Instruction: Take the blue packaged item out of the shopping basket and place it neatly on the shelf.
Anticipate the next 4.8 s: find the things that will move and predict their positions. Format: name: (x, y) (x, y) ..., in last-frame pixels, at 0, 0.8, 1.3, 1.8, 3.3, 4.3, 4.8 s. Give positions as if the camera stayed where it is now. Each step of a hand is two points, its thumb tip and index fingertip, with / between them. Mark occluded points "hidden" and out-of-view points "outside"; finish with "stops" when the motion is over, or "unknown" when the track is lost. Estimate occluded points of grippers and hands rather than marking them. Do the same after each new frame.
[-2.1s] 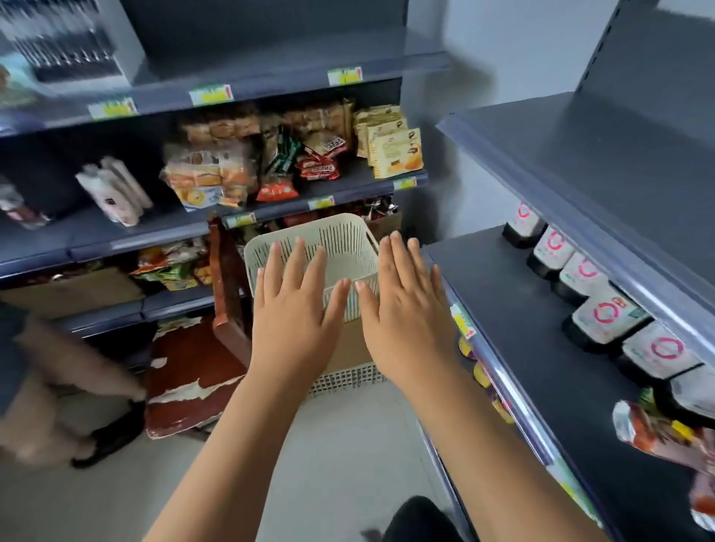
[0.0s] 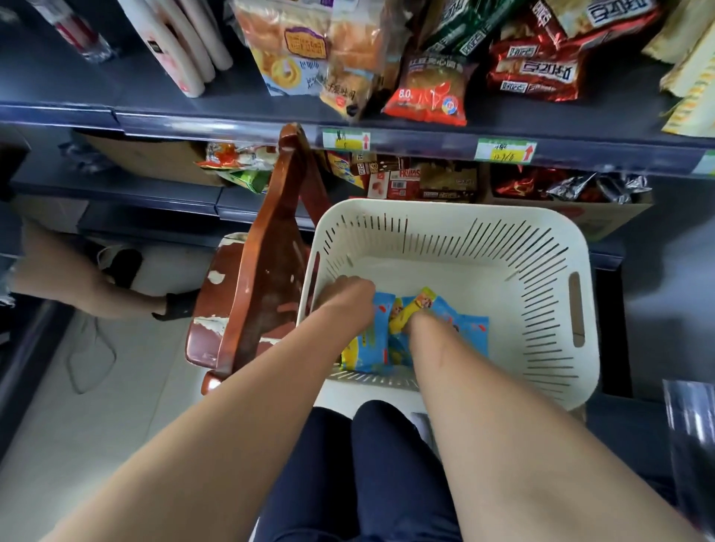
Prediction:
blue and yellow wipes pack: (369, 333) (469, 207) hidden hidden hidden hidden hidden
blue and yellow wipes pack: (418, 310) (639, 137) hidden hidden hidden hidden hidden
left hand: (362, 302)/(363, 293) (435, 189)/(420, 197) outside unknown
right hand: (411, 316)/(412, 324) (675, 174)/(676, 164) unknown

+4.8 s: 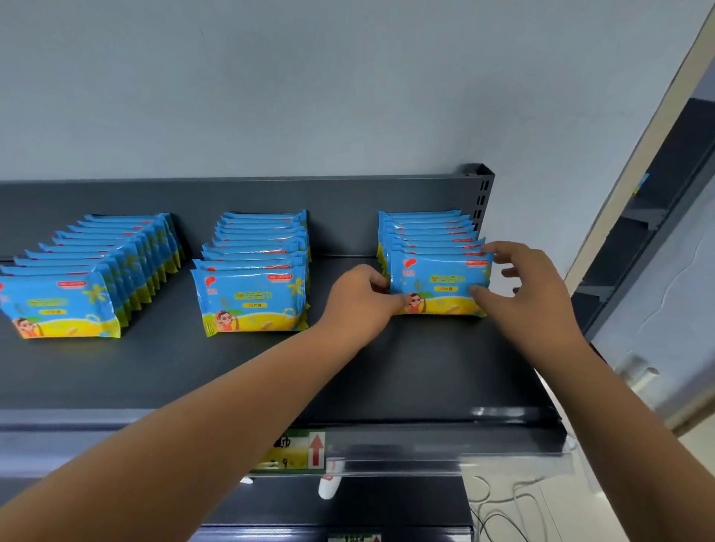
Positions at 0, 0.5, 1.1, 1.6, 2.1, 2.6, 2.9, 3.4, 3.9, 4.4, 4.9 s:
blue and yellow wipes pack: (439, 284) (477, 277) stops
left hand: (408, 295)/(388, 285) (353, 282)/(302, 244) outside unknown
right hand: (473, 289)/(486, 247) (381, 276)/(398, 224) outside outside outside outside outside outside outside outside outside

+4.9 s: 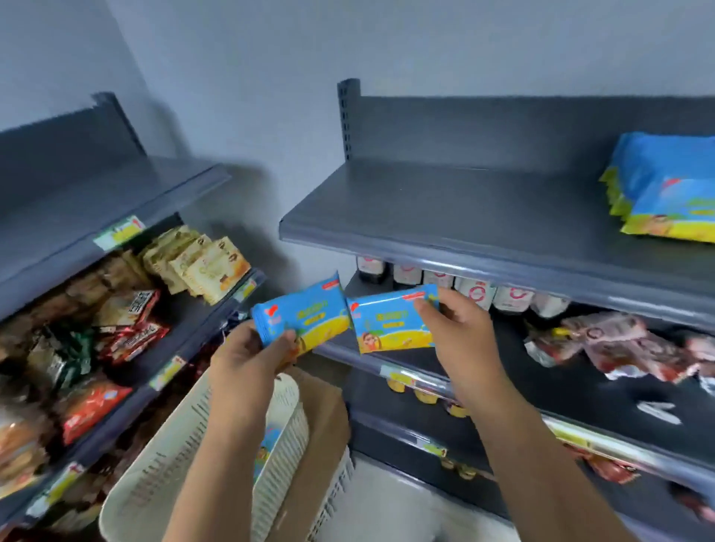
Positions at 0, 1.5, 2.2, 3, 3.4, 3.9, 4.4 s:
blue and yellow wipes pack: (302, 316) outside outside outside outside hidden hidden
blue and yellow wipes pack: (393, 320) outside outside outside outside outside hidden
left hand: (290, 337)/(287, 329) outside outside outside outside outside outside/(714, 277)

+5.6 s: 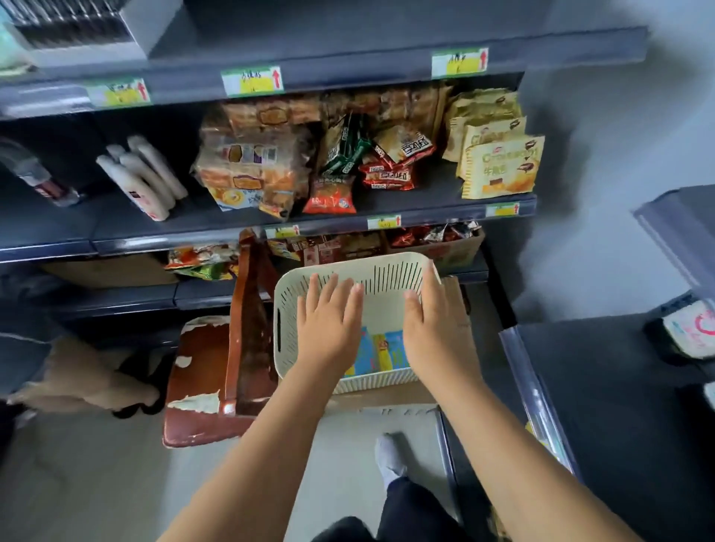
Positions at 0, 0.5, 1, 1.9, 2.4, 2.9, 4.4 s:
blue and yellow wipes pack: (361, 353) (361, 353) (324, 357) (330, 271) (542, 407) hidden hidden
blue and yellow wipes pack: (390, 350) (390, 350) (341, 336) (369, 249) outside hidden hidden
left hand: (356, 287)/(349, 277) (326, 304)/(321, 316) (314, 348)/(313, 338) (331, 272)/(325, 263) (522, 354)/(519, 335) unknown
right hand: (412, 291)/(428, 259) (379, 313)/(384, 296) (356, 350)/(360, 338) (420, 295)/(419, 267) outside unknown

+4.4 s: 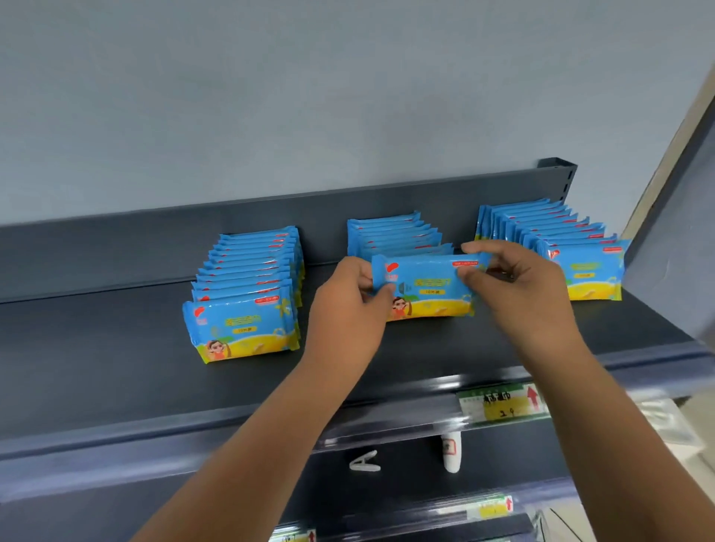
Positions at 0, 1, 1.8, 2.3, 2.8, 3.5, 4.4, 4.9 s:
blue and yellow wipes pack: (430, 286) (412, 294) stops
left hand: (388, 286)/(377, 282) (348, 292)/(337, 275) outside outside outside outside outside outside
right hand: (462, 267)/(463, 248) (472, 290)/(460, 275) outside outside outside outside outside outside

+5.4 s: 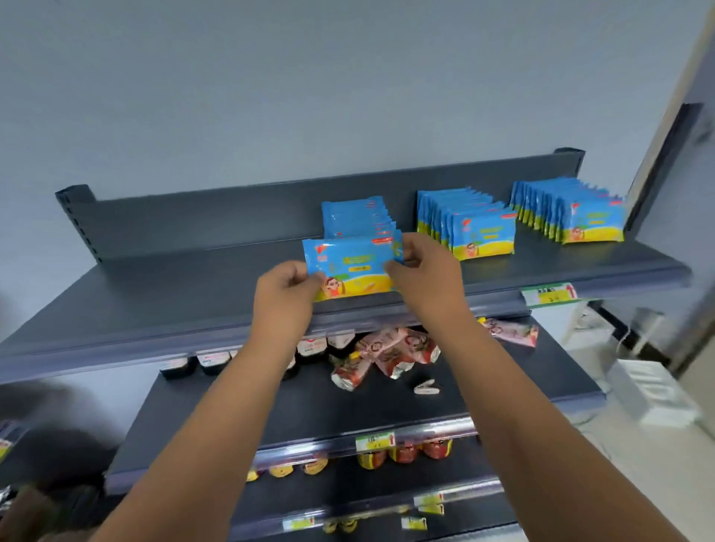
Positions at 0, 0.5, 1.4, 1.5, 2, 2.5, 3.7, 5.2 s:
blue and yellow wipes pack: (354, 266) (560, 218) (605, 220) (606, 220) (615, 217) (615, 217) hidden hidden
left hand: (319, 273)/(324, 277) (530, 225)/(516, 241) (577, 219)/(570, 230) (577, 219)/(571, 229) (618, 215)/(586, 213) (473, 211)/(436, 220) (327, 208)/(352, 216) (317, 207)/(331, 198)
right hand: (389, 263)/(389, 248) (591, 221)/(592, 209) (635, 216)/(636, 209) (636, 214)/(636, 207) (646, 208)/(654, 194) (505, 206)/(495, 196) (386, 194)/(367, 205) (377, 195)/(378, 186)

